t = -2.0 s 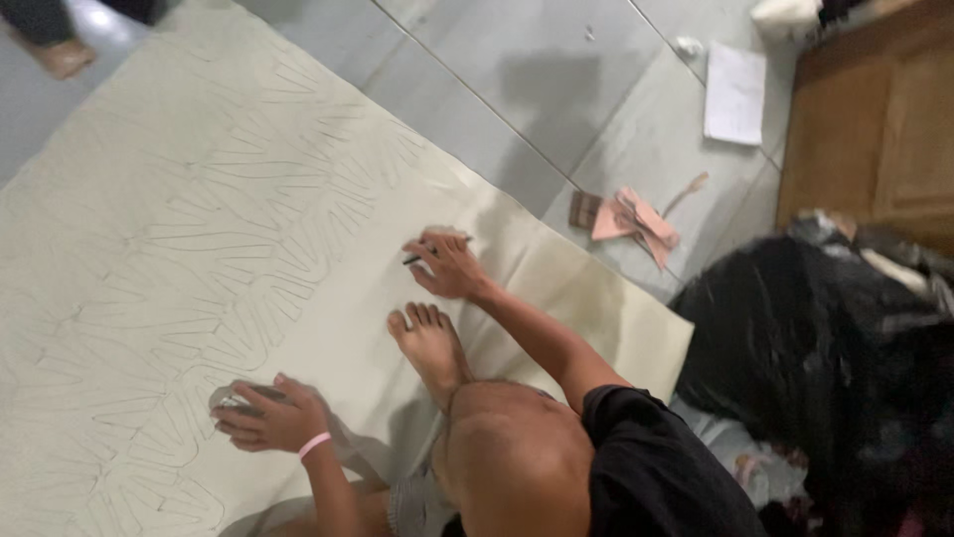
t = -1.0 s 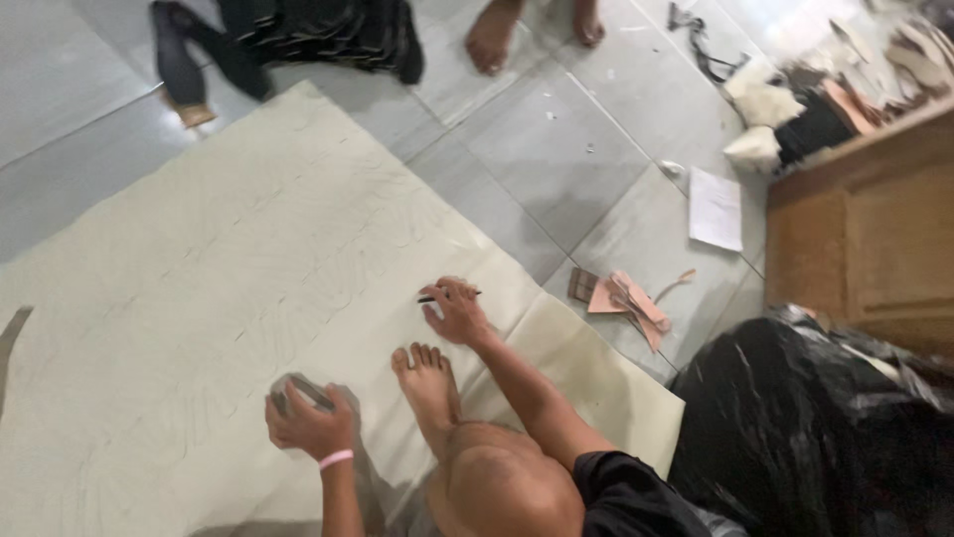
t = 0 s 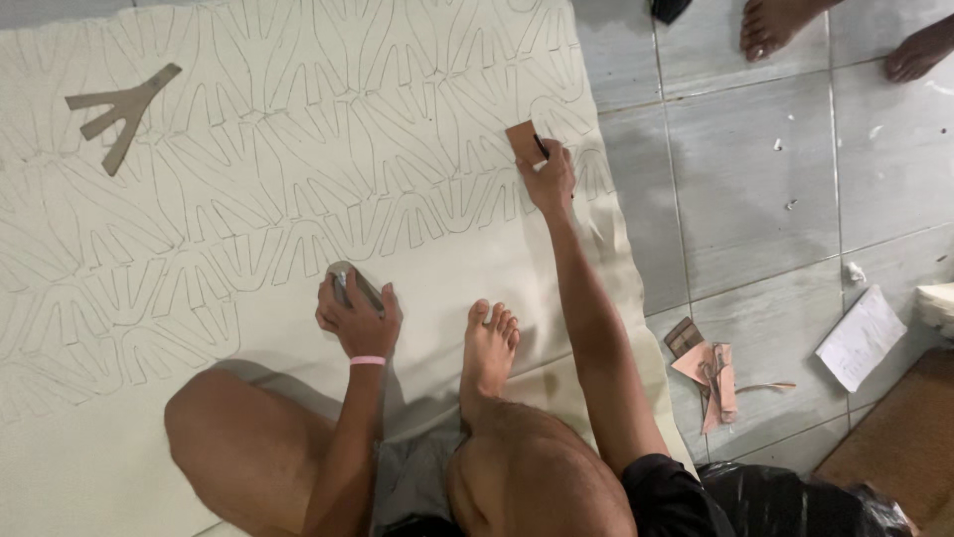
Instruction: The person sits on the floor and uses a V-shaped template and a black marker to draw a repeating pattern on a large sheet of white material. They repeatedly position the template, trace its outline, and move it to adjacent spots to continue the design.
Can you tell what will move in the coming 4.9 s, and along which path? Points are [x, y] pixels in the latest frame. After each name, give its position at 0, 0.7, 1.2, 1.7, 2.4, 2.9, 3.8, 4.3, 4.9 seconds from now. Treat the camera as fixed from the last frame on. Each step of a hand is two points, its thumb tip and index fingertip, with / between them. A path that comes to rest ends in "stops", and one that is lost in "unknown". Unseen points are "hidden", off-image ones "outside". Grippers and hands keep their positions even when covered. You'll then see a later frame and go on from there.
black marker: [541, 146] [524, 220] [518, 295] [533, 319] [541, 337] [549, 322] [553, 327] stops
brown square leather swatch: [526, 145] [499, 188] [465, 265] [460, 278] [469, 292] [464, 289] [477, 299] stops
left hand: [389, 289]/[349, 271] [417, 260]/[412, 249] [433, 272]/[444, 269] [428, 283]/[441, 283] [455, 300]/[458, 305] [453, 301]/[460, 308] [455, 304]/[468, 318] [456, 306]/[472, 320] [457, 304]/[476, 310]
right hand: [519, 159]/[545, 140] [490, 208]/[494, 199] [472, 287]/[468, 275] [486, 295]/[475, 300] [496, 301]/[486, 300] [517, 292]/[496, 300] [507, 308]/[499, 313] [510, 307]/[503, 309] [514, 303]/[503, 302]

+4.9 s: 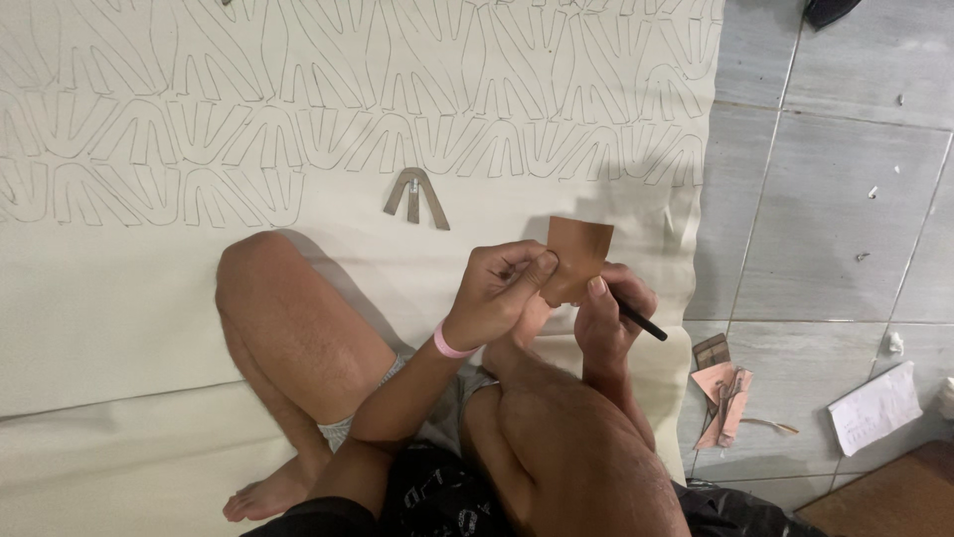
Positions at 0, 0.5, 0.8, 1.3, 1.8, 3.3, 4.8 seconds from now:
V-shaped three-pronged template: [414, 194] [414, 194] [414, 194] [414, 194] [414, 194] [412, 188] [439, 223]
black marker: [638, 318] [636, 317] [633, 319] [631, 320] [630, 320] [527, 197] [542, 214]
brown square leather swatch: [575, 260] [577, 256] [578, 256] [578, 255] [580, 257] [513, 174] [623, 122]
left hand: [551, 261]/[565, 273] [556, 260]/[564, 269] [557, 261]/[565, 263] [558, 263]/[568, 252] [557, 258]/[567, 241] [467, 237]/[449, 196] [459, 247]/[433, 219]
right hand: [598, 280]/[585, 276] [601, 279]/[588, 278] [598, 279]/[588, 278] [597, 276]/[587, 276] [596, 276]/[586, 274] [504, 198]/[525, 172] [511, 219]/[522, 190]

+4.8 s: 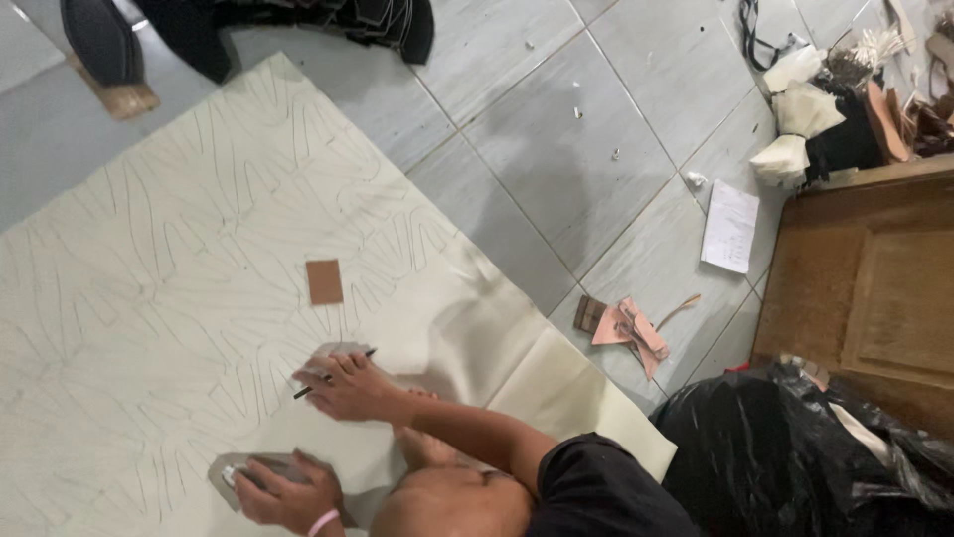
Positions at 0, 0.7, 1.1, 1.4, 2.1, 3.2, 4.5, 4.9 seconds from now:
V-shaped three-pronged template: [238, 474] [165, 504] [165, 504] [177, 460] [133, 516] [110, 498] [123, 491] [111, 497]
black marker: [334, 374] [327, 379] [316, 349] [352, 394] [251, 456] [256, 439] stops
left hand: [296, 456]/[248, 461] [294, 485]/[305, 471] outside [266, 485]/[245, 439] outside/[122, 536] [144, 519]/[131, 515] [166, 483]/[151, 458] [136, 498]/[138, 470]
right hand: [311, 401]/[299, 374] [302, 394]/[299, 369] [300, 365]/[297, 342] [337, 405]/[336, 380] [239, 485]/[216, 461] [232, 458]/[217, 446] [227, 458]/[210, 448] [226, 456]/[208, 447]

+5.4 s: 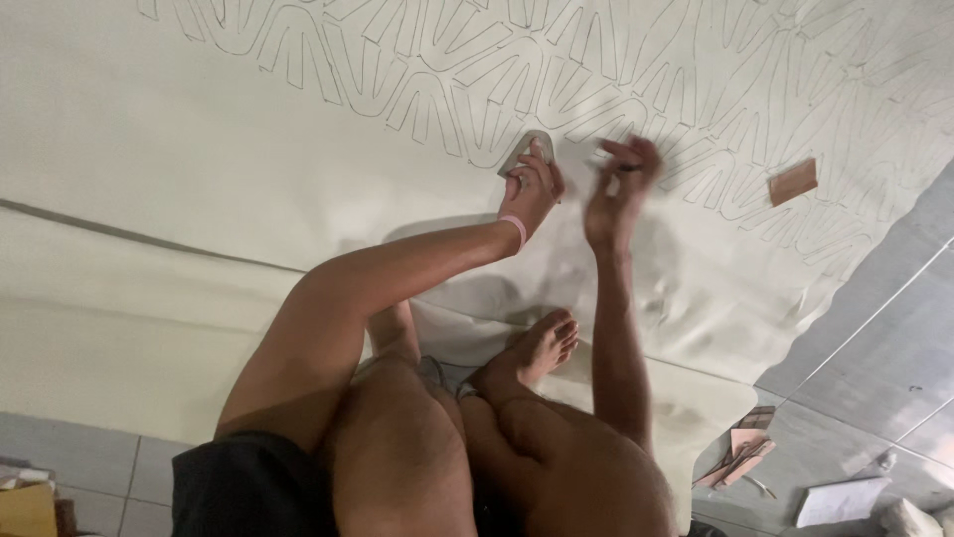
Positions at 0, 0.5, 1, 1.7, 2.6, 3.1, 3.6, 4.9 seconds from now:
V-shaped three-pronged template: [532, 154] [532, 146] [534, 154] [553, 169] [558, 169] [555, 162] [556, 166] [581, 203]
black marker: [623, 167] [525, 165] [577, 200] [549, 213] [568, 222] [578, 209] [593, 213] [616, 245]
left hand: [509, 168]/[548, 159] [505, 168]/[538, 151] [524, 186]/[550, 166] [524, 161]/[581, 130] [524, 176]/[528, 183] [524, 175]/[529, 182] [528, 179]/[538, 181] [548, 229]/[552, 191]
right hand: [606, 161]/[601, 147] [529, 174]/[517, 170] [574, 209]/[574, 195] [544, 218]/[543, 207] [563, 223]/[565, 213] [572, 211]/[571, 210] [592, 211]/[590, 200] [569, 251]/[614, 223]

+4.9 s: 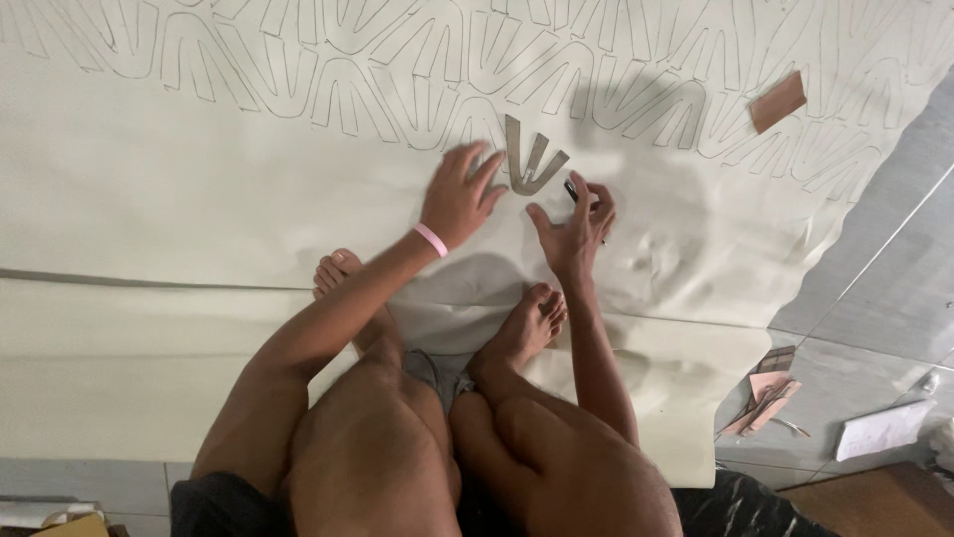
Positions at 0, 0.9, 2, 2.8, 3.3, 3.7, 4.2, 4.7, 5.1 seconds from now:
V-shaped three-pronged template: [532, 161] [539, 149] [537, 146] [536, 133] [525, 132] [525, 131] [528, 126] [530, 130] [532, 139]
black marker: [578, 200] [584, 178] [581, 179] [528, 166] [520, 128] [529, 106] [535, 148] [552, 103] [572, 130]
left hand: [502, 195]/[498, 153] [500, 188]/[513, 151] [501, 181]/[510, 146] [528, 166]/[542, 146] [537, 170]/[550, 146] [514, 173]/[526, 136] [512, 170]/[533, 137] stops
right hand: [531, 213]/[572, 177] [544, 182]/[569, 146] [540, 183]/[566, 146] [530, 206]/[529, 192] [517, 149]/[512, 142] [532, 109]/[530, 109] [537, 148]/[531, 163] [548, 101]/[546, 102] [570, 132]/[562, 131]

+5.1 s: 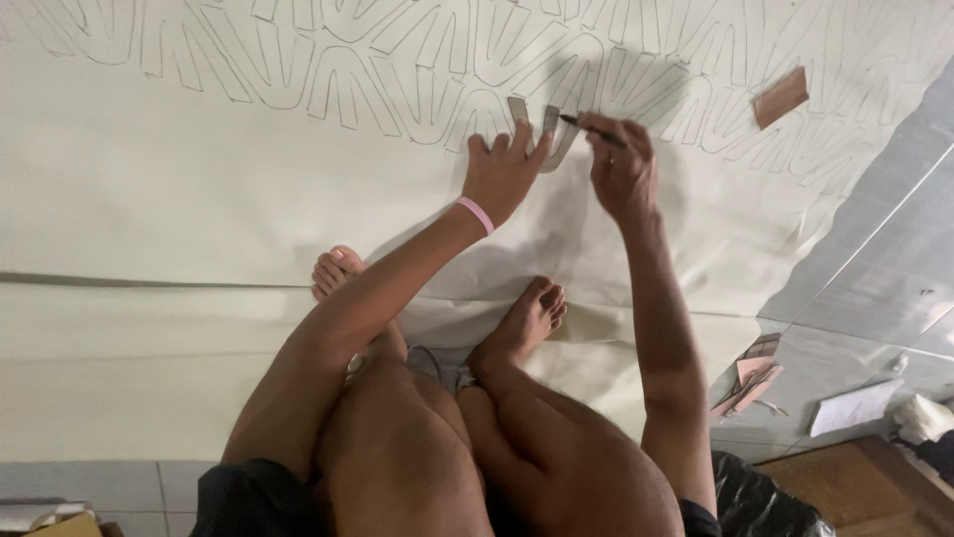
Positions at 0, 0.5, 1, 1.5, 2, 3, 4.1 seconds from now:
V-shaped three-pronged template: [546, 137] [547, 137] [546, 143] [546, 152] [594, 161] [593, 168] [576, 163]
black marker: [592, 130] [608, 126] [590, 181] [580, 201] [658, 248] [638, 216] [620, 182]
left hand: [520, 165]/[544, 133] [518, 162]/[543, 133] [524, 158]/[543, 141] [528, 160]/[545, 148] [591, 236]/[590, 220] [557, 185]/[562, 171] [557, 186]/[576, 164]
right hand: [590, 131]/[581, 130] [606, 126]/[603, 124] [578, 174]/[574, 173] [568, 198]/[572, 190] [649, 235]/[642, 229] [609, 214]/[622, 193] [626, 180]/[613, 171]

